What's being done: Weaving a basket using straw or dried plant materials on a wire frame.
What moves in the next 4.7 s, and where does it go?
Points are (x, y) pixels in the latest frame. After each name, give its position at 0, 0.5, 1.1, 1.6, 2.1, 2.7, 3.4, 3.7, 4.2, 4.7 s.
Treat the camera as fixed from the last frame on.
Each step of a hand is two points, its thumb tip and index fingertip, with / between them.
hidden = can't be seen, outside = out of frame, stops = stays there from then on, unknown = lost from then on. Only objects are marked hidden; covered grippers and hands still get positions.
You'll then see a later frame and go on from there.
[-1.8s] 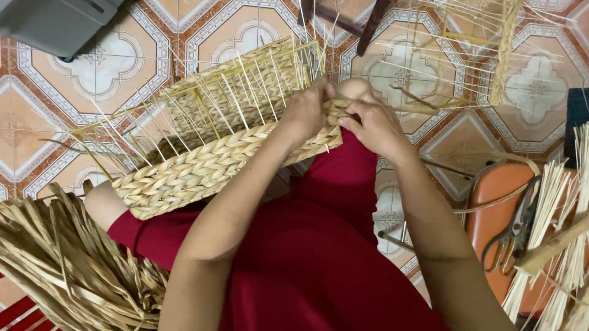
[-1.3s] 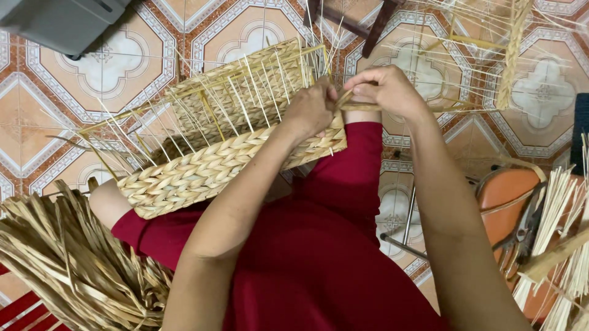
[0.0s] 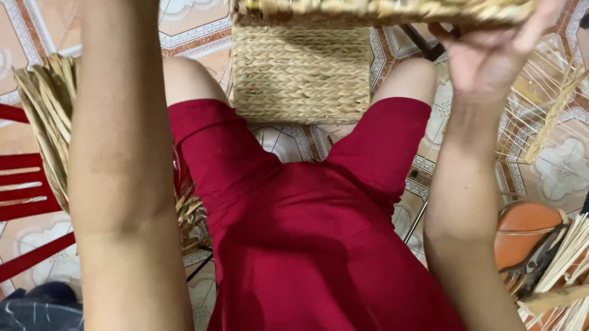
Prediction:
woven basket on yellow wire frame: (354, 23) (320, 60) (299, 80) (289, 80) (289, 84) (291, 84) (289, 84) (289, 84) (279, 82) (299, 77)
long pale straw strand: hidden (311, 203) (299, 221) (303, 219) (305, 228) (313, 222) stops
short brown-tipped straw strand: hidden hidden (287, 91) (302, 138) (220, 53) (238, 111) (240, 113) hidden hidden hidden
flat tan straw strand: hidden hidden hidden hidden hidden hidden (57, 95) (137, 51) (321, 69) (514, 111)
left hand: outside (215, 53)/(221, 36) (214, 113)/(207, 99) (214, 120)/(205, 109) (212, 114)/(205, 109) (214, 108)/(218, 92) (64, 140)/(68, 142) (104, 111)/(114, 109) (182, 133)/(179, 123) (219, 109)/(209, 95)
right hand: (544, 15)/outside (412, 92)/(414, 57) (386, 115)/(384, 96) (269, 138)/(255, 125) (248, 111)/(241, 116) (253, 119)/(254, 111) (272, 164)/(248, 169) (241, 92)/(225, 60) (388, 47)/(379, 44) (481, 145)/(477, 138)

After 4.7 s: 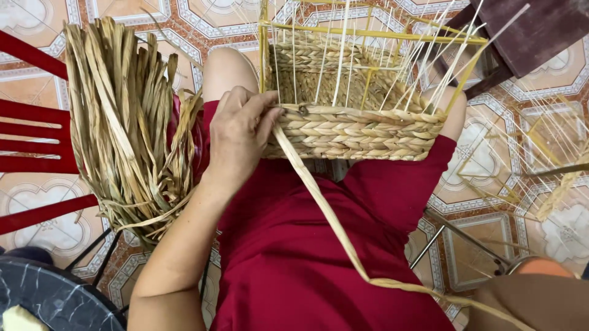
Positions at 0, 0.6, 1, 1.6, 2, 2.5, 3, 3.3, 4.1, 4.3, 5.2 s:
long pale straw strand: (341, 234) (332, 243) (332, 243) (312, 141) (397, 87) (326, 111) (346, 117) (331, 114) (338, 111) (340, 110) (332, 137)
flat tan straw strand: (557, 171) (401, 152) (397, 149) (328, 121) (309, 122) (350, 160) (355, 163) (331, 137) (334, 118) (339, 118) (376, 77)
left hand: (278, 110)/(273, 96) (271, 124)/(264, 120) (276, 132)/(269, 127) (283, 115)/(287, 110) (284, 106)/(279, 102) (296, 101)/(293, 101) (256, 84)/(259, 82) (296, 101)/(294, 87) (311, 124)/(316, 117) (315, 117)/(303, 112) (304, 104)/(297, 106)
right hand: (531, 197)/(529, 189) (301, 112)/(305, 109) (285, 118)/(287, 103) (330, 167)/(322, 160) (328, 98)/(308, 75) (319, 116)/(315, 101) (376, 123)/(382, 125) (330, 155)/(343, 123) (346, 123)/(352, 115) (346, 112)/(350, 101) (352, 107)/(344, 107)

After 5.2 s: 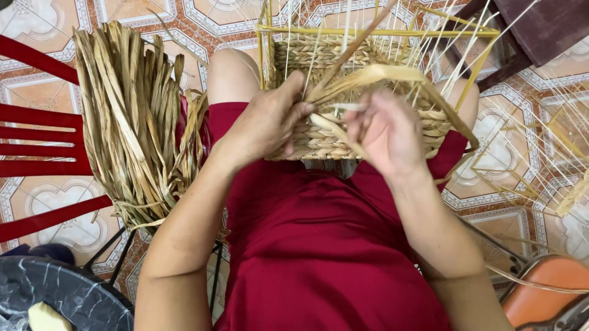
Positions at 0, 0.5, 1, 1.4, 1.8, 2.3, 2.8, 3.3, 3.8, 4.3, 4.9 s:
long pale straw strand: (341, 135) (365, 153) (343, 142) (384, 76) (376, 108) (395, 96) (392, 114) hidden hidden hidden (383, 150)
flat tan straw strand: (387, 74) (351, 115) (403, 125) (364, 116) (370, 133) (377, 153) (376, 151) (386, 120) (403, 138) (418, 108) (387, 122)
left hand: (312, 103)/(304, 105) (327, 110)/(331, 100) (318, 109)/(316, 95) (336, 106)/(326, 102) (321, 115)/(324, 105) (334, 102)/(333, 97) (306, 96)/(304, 93) (360, 116)/(358, 106) (342, 114)/(340, 107) (357, 105)/(349, 110) (362, 119)/(348, 114)
right hand: (361, 105)/(353, 106) (360, 132)/(373, 114) (356, 164)/(366, 147) (382, 119)/(384, 111) (347, 97)/(343, 95) (419, 102)/(415, 78) (422, 124)/(432, 116) (399, 127)/(403, 116) (370, 85)/(364, 84) (405, 131)/(392, 128) (398, 122)/(401, 104)

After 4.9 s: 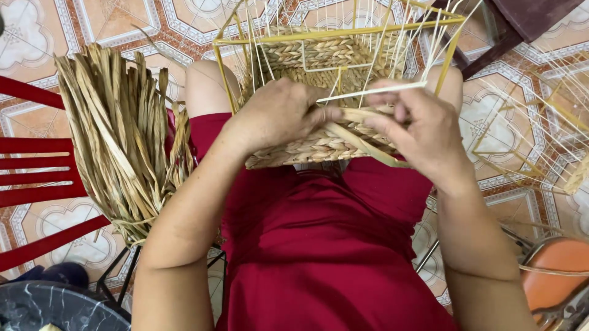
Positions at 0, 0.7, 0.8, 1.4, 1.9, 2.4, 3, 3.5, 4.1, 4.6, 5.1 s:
woven basket on yellow wire frame: (329, 94) (333, 93) (335, 91) (332, 87) (332, 90) (329, 91) (330, 92) (342, 90) (341, 94) (339, 94) (336, 94)
long pale straw strand: (361, 143) (340, 137) (353, 131) (347, 107) (380, 43) (384, 83) (367, 81) (395, 83) (399, 93) (402, 93) (397, 130)
flat tan straw strand: (361, 115) (387, 116) (387, 116) (367, 126) (352, 134) (354, 132) (369, 133) (382, 141) stops
left hand: (335, 115)/(323, 112) (330, 101)/(325, 89) (328, 101)/(328, 100) (337, 115)/(329, 112) (342, 132)/(327, 126) (330, 104)/(324, 88) (328, 98)/(324, 94) (260, 73)/(265, 56) (248, 106)/(248, 105) (245, 106)/(246, 107) (240, 104)/(234, 98)
right hand: (371, 114)/(371, 95) (350, 152)/(359, 138) (369, 144)/(367, 129) (355, 105)/(360, 105) (356, 85)/(358, 74) (363, 91)/(351, 81) (390, 62)/(379, 53) (413, 96)/(405, 92) (436, 107)/(425, 103) (443, 109)/(431, 112) (475, 137)/(467, 134)

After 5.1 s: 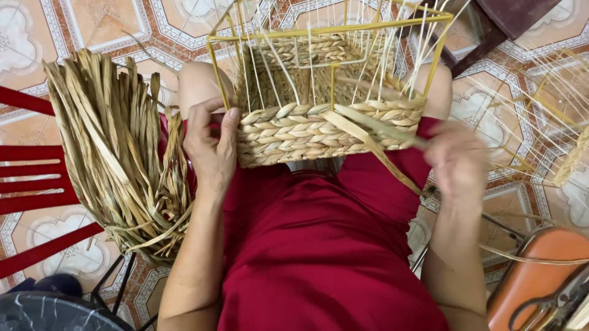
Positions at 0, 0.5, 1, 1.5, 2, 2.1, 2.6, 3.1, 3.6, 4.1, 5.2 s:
woven basket on yellow wire frame: (324, 97) (320, 91) (320, 99) (314, 96) (315, 97) (315, 97) (317, 94) (314, 95) (312, 94) stops
long pale straw strand: (387, 131) (389, 111) (356, 121) (362, 128) (373, 139) (373, 140) (382, 120) (400, 76) (373, 96) (397, 108) (377, 112)
flat tan straw strand: (373, 145) (372, 140) (403, 84) (383, 114) (386, 106) (380, 110) (385, 107) (369, 113) (374, 119) (395, 134) (410, 83)
left hand: (230, 109)/(224, 104) (319, 126)/(343, 103) (343, 107)/(333, 105) (339, 108)/(336, 107) (350, 103)/(354, 99) (353, 102)/(360, 99) (359, 107)/(358, 107) (348, 98)/(344, 97) (359, 94)/(353, 92) (367, 98)/(369, 103) (354, 102)/(357, 101)
right hand: (462, 135)/(454, 132) (391, 170)/(389, 158) (375, 119)/(369, 109) (394, 98)/(393, 98) (397, 116)/(400, 95) (402, 119)/(404, 110) (396, 129)/(396, 121) (377, 81)/(371, 73) (427, 103)/(406, 88) (417, 112)/(422, 111) (383, 79)/(383, 75)

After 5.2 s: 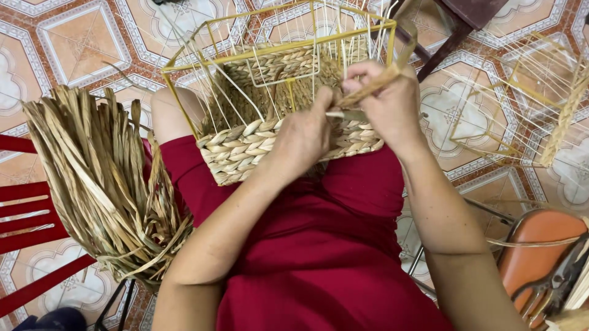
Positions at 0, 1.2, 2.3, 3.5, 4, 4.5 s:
long pale straw strand: (350, 115) (369, 126) (436, 87) (389, 99) (375, 107) (377, 116)
flat tan straw strand: (377, 83) (378, 102) (369, 131) (381, 127) (413, 51) (416, 42)
left hand: (326, 107)/(328, 106) (330, 105)/(328, 100) (350, 92)/(348, 98) (352, 102)/(350, 85) (369, 95)/(357, 99) (364, 94)/(361, 94)
right hand: (351, 82)/(351, 78) (402, 111)/(410, 104) (412, 86)/(399, 90) (395, 145)/(399, 135) (388, 104)/(385, 100) (415, 88)/(412, 88)

